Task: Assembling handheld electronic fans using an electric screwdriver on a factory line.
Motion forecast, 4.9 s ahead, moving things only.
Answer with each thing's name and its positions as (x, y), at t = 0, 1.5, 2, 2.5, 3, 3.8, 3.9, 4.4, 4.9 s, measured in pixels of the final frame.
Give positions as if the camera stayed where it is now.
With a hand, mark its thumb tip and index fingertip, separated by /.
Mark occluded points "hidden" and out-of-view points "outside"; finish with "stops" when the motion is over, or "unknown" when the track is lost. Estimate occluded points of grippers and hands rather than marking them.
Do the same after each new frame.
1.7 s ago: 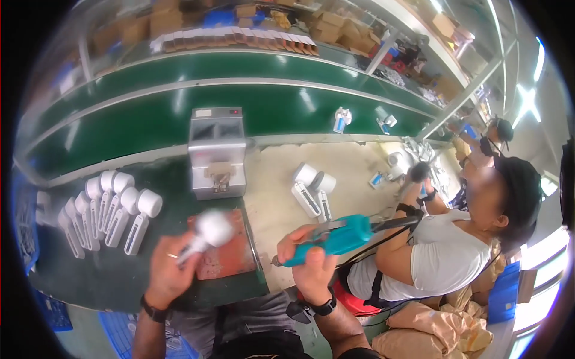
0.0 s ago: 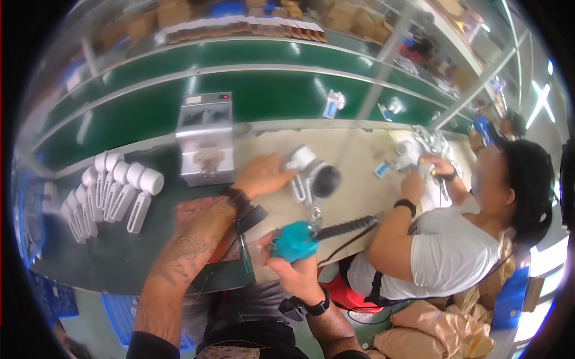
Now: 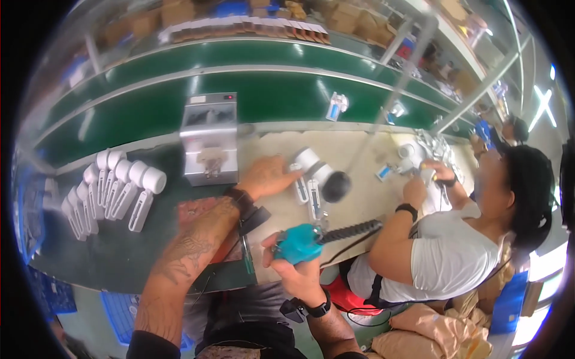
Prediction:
teal electric screwdriver: (297, 244) (279, 209) (248, 184) (289, 219) (261, 204) (233, 208) (233, 202) (237, 203) (246, 138)
white handheld fan: (302, 174) (200, 213) (190, 213) (213, 213) (192, 213) (181, 220) (182, 221) (184, 218) (193, 221)
left hand: (301, 173)/(281, 172) (231, 231)/(230, 214) (232, 231)/(229, 212) (225, 234)/(221, 225) (231, 233)/(229, 208) (227, 235)/(223, 207) (228, 235)/(223, 208) (228, 234)/(225, 212) (234, 230)/(229, 215)
right hand: (268, 261)/(268, 241) (261, 218)/(256, 196) (227, 198)/(232, 172) (264, 233)/(256, 205) (248, 220)/(243, 180) (203, 218)/(218, 189) (203, 218)/(219, 188) (220, 216)/(224, 182) (233, 130)/(226, 131)

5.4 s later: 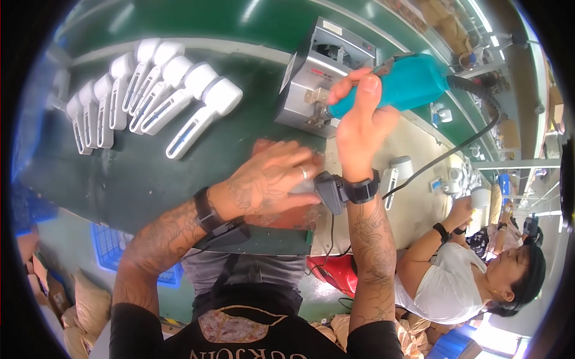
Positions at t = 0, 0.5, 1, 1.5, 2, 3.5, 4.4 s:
teal electric screwdriver: (391, 87) (411, 164) (398, 164) (410, 144) (379, 90) (387, 122) (387, 122)
white handheld fan: (308, 184) (318, 186) (318, 186) (317, 186) (309, 184) (284, 120) (278, 114)
left hand: (312, 200)/(318, 170) (309, 195)/(318, 169) (308, 196)/(315, 165) (309, 195)/(314, 164) (305, 191)/(316, 168) (275, 142)/(275, 117) (274, 144)/(265, 109)
right hand: (367, 75)/(347, 72) (400, 162)/(371, 134) (379, 164)/(357, 151) (396, 130)/(368, 117) (361, 81)/(341, 84) (306, 228)/(327, 210) (312, 245)/(319, 226)

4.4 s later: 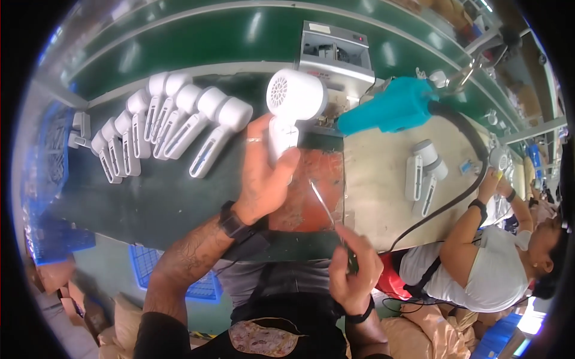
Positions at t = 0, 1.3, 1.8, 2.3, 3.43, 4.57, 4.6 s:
teal electric screwdriver: (389, 108) (389, 108) (389, 108) (389, 108) (444, 230) (414, 176) (413, 177)
white handheld fan: (287, 121) (283, 122) (282, 121) (268, 120) (342, 189) (337, 182) (336, 183)
thin green-handled screwdriver: (334, 224) (323, 207) (335, 211) hidden hidden hidden hidden
left hand: (289, 151)/(275, 119) (288, 151)/(272, 118) (286, 151)/(273, 118) (279, 142)/(269, 117) (322, 194)/(339, 169) (326, 188)/(336, 168) (326, 188)/(336, 169)
right hand: (339, 246)/(343, 226) (325, 218)/(324, 194) (337, 226)/(339, 204) (344, 201)/(361, 179) (459, 240)/(422, 189) (396, 176)/(371, 158) (395, 177)/(371, 160)

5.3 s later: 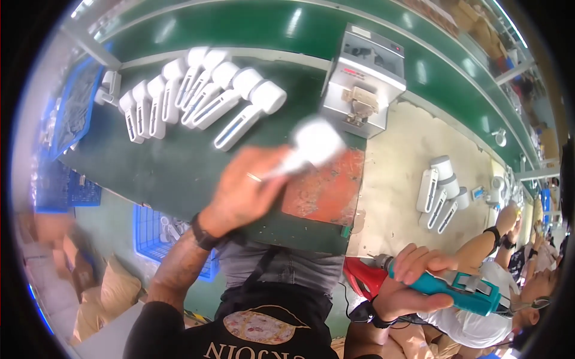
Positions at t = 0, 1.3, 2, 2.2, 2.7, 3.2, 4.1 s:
teal electric screwdriver: (445, 285) (439, 226) (416, 74) (409, 78) (438, 162) (431, 163) (415, 82)
white handheld fan: (300, 156) (269, 135) stops
white handheld fan: (432, 182) (370, 188) (346, 188) (343, 186) (354, 187) (356, 189) (344, 187)
left hand: (282, 178)/(287, 155) (355, 198)/(361, 184) (349, 201)/(354, 176) stops
right hand: (452, 310)/(431, 259) (425, 227)/(412, 200) (393, 62)/(377, 66) (386, 66)/(370, 74) (418, 151)/(400, 133) (405, 155)/(390, 152) (389, 68)/(375, 77)

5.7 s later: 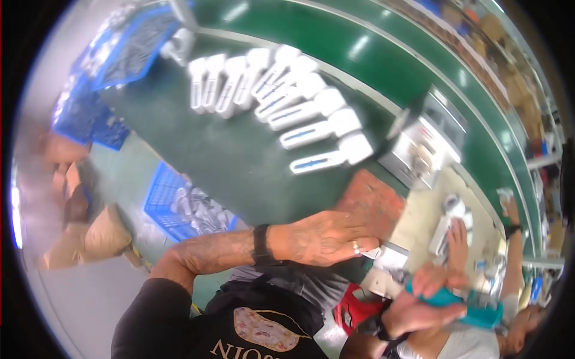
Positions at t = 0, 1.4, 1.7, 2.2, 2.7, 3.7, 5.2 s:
teal electric screwdriver: (454, 303) (435, 318) (438, 304) (456, 273) (456, 251) (457, 252) (465, 219)
white handheld fan: (379, 253) (184, 96) stops
white handheld fan: (446, 222) (445, 218) (408, 232) (393, 233) (386, 233) (389, 229) (396, 217)
left hand: (352, 247)/(368, 234) (434, 224)/(432, 210) (383, 230)/(391, 221) (374, 237)/(386, 224) (377, 239)/(384, 225) (377, 237)/(387, 224) (378, 226)/(391, 209)
right hand: (461, 313)/(451, 273) (423, 323)/(421, 290) (426, 307)/(420, 274) (461, 286)/(445, 232) (459, 259)/(440, 212) (456, 253)/(439, 210) (455, 208)/(441, 189)

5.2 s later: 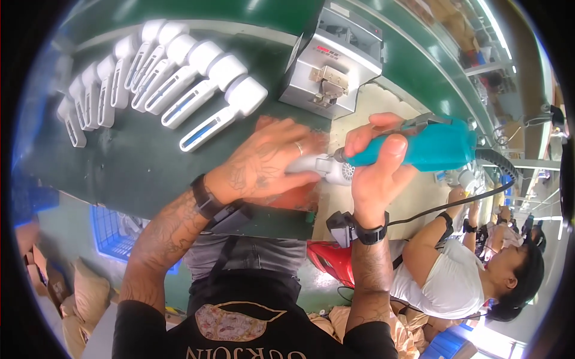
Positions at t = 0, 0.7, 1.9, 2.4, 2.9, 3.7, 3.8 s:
teal electric screwdriver: (413, 147) (401, 125) (416, 174) (409, 169) (424, 254) (403, 257) (396, 262)
white handheld fan: (320, 166) (320, 165) (323, 171) (329, 169) (161, 210) hidden hidden
left hand: (309, 176)/(317, 152) (311, 174)/(317, 149) (309, 172)/(315, 152) (307, 173)/(317, 153) (211, 187)/(200, 165) (395, 154)/(386, 130) (403, 153)/(388, 133)
right hand: (396, 138)/(371, 116) (391, 116)/(363, 114) (403, 172)/(377, 141) (383, 168)/(364, 154) (443, 274)/(415, 225) (392, 279)/(368, 232) (382, 284)/(361, 235)

